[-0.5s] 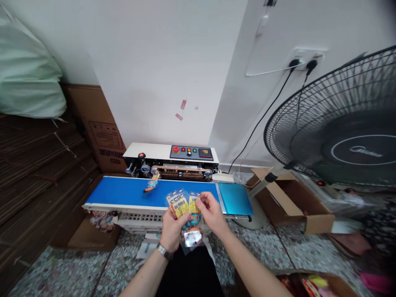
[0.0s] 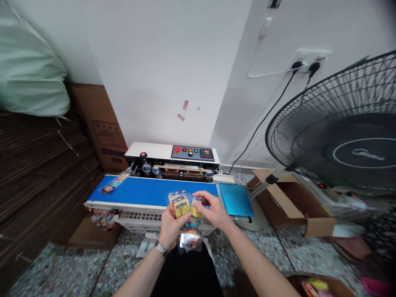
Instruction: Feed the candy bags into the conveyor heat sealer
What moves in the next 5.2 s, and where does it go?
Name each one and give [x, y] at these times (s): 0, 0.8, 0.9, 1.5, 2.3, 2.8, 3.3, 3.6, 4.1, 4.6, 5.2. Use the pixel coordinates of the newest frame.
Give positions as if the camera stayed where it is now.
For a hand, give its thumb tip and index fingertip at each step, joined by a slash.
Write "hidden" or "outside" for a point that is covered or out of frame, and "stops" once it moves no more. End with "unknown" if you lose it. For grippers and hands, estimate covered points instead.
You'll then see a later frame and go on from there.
bunch of cartoon candy bags: [183, 216] [182, 219] [183, 221] [184, 219] [182, 225] [184, 217] [178, 216] [177, 216] [178, 215] [181, 227] [177, 212]
cartoon candy bag with yellow label: [195, 218] [216, 194] [210, 192] [183, 184] [183, 184] hidden hidden hidden hidden hidden hidden
cartoon candy bag with orange label: hidden hidden hidden hidden [219, 191] [195, 186] [195, 186] [195, 186] [195, 186] hidden hidden
cartoon candy bag with yellow label: hidden hidden hidden hidden hidden hidden [190, 219] [188, 221] [191, 218] [218, 190] [176, 184]
left hand: [190, 214]/[185, 203] [184, 208]/[182, 204] [184, 211]/[183, 206] [187, 211]/[185, 205] [185, 213]/[184, 209] [188, 208]/[184, 203] [187, 209]/[184, 201] [187, 211]/[184, 202] [188, 209]/[184, 202] [181, 212]/[181, 210] [186, 208]/[183, 201]
right hand: [196, 203]/[193, 197] [215, 189]/[216, 188] unknown

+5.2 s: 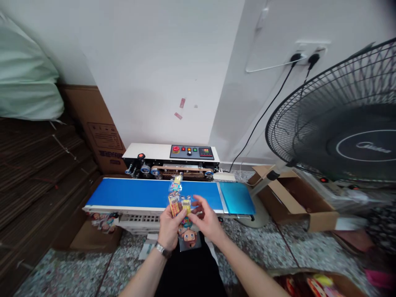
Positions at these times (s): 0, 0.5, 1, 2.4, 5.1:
bunch of cartoon candy bags: [177, 214] [180, 220] [179, 220] [187, 235] hidden
cartoon candy bag with yellow label: [187, 223] [187, 225] [208, 202] [136, 188] hidden
left hand: [186, 209]/[184, 202] [187, 213]/[184, 205] [181, 208]/[181, 205] [189, 214]/[194, 213] [199, 249]/[193, 238]
right hand: [191, 214]/[191, 200] [189, 211]/[185, 201] [210, 193]/[210, 193] [188, 211]/[182, 201] outside

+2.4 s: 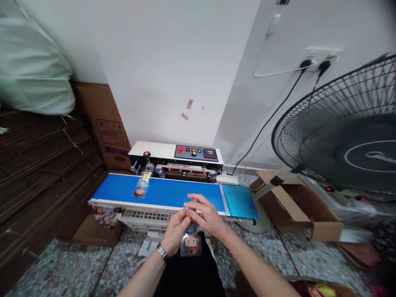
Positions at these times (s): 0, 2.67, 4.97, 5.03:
left hand: [192, 213]/[198, 212] [200, 249]/[194, 237] stops
right hand: [192, 210]/[186, 200] outside unknown

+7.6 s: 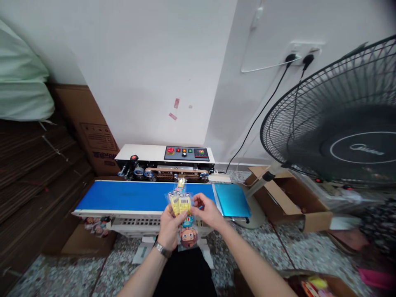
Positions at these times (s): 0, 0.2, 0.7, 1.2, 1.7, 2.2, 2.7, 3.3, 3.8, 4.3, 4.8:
bunch of yellow-label candy bags: [184, 217] [178, 213] [177, 213] [176, 215] [176, 213] [175, 221] [176, 219] [174, 216] [180, 223] [174, 214] [175, 216]
cartoon candy bag with yellow label: hidden [189, 218] [190, 218] [188, 225] [190, 220] [217, 197] [192, 189] [192, 189] [192, 189] hidden hidden
cartoon candy bag with yellow label: hidden hidden hidden hidden hidden hidden hidden [184, 224] [217, 195] [187, 187] [187, 187]
left hand: [187, 211]/[182, 202] [185, 209]/[182, 201] [187, 211]/[180, 202] [187, 215]/[180, 203] [184, 210]/[178, 200] [177, 210]/[172, 205] [181, 211]/[175, 203] [183, 212]/[177, 203] [178, 211]/[178, 209] [182, 211]/[177, 203] [183, 214]/[178, 204]
right hand: [192, 204]/[193, 200] [193, 205]/[192, 205] [195, 205]/[195, 199] [191, 207]/[185, 200] [193, 207]/[194, 202] [218, 186]/[218, 185] [195, 196]/[192, 188] [188, 210]/[188, 199] [218, 184]/[218, 184] [190, 201]/[187, 191] [185, 209]/[181, 201]

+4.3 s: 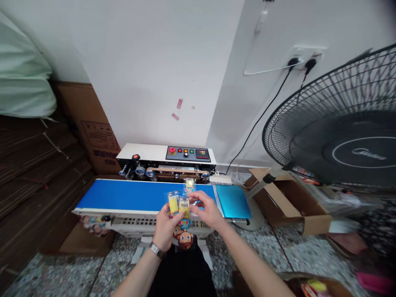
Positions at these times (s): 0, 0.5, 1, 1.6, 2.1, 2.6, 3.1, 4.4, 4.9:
bunch of yellow-label candy bags: [176, 214] [177, 216] [177, 217] [174, 217] [179, 219] [182, 226] [186, 215] [168, 199] hidden
cartoon candy bag with yellow label: [184, 223] [185, 229] [185, 229] [202, 205] [199, 192] [159, 191] [159, 191] hidden hidden
left hand: [184, 211]/[179, 204] [186, 215]/[181, 205] [185, 216]/[179, 206] [178, 208]/[176, 206] [180, 210]/[181, 208] [186, 215]/[189, 217] [184, 208]/[188, 204] unknown
right hand: [193, 202]/[190, 192] [188, 210]/[184, 202] [186, 212]/[182, 205] [204, 198]/[204, 196] [202, 186]/[203, 178] [185, 210]/[178, 203] [187, 214]/[187, 209] outside outside

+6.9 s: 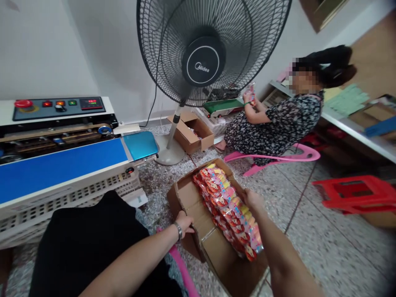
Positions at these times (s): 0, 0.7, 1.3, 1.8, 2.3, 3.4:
shallow cardboard box of red candy bags: [222, 224] [223, 215] [221, 215] [220, 218] [223, 218] [218, 200]
left hand: [194, 212]/[194, 212] [194, 203]/[194, 204] [191, 206]/[191, 207] [188, 211]/[188, 211] [191, 211]/[191, 210] [188, 206]/[188, 206]

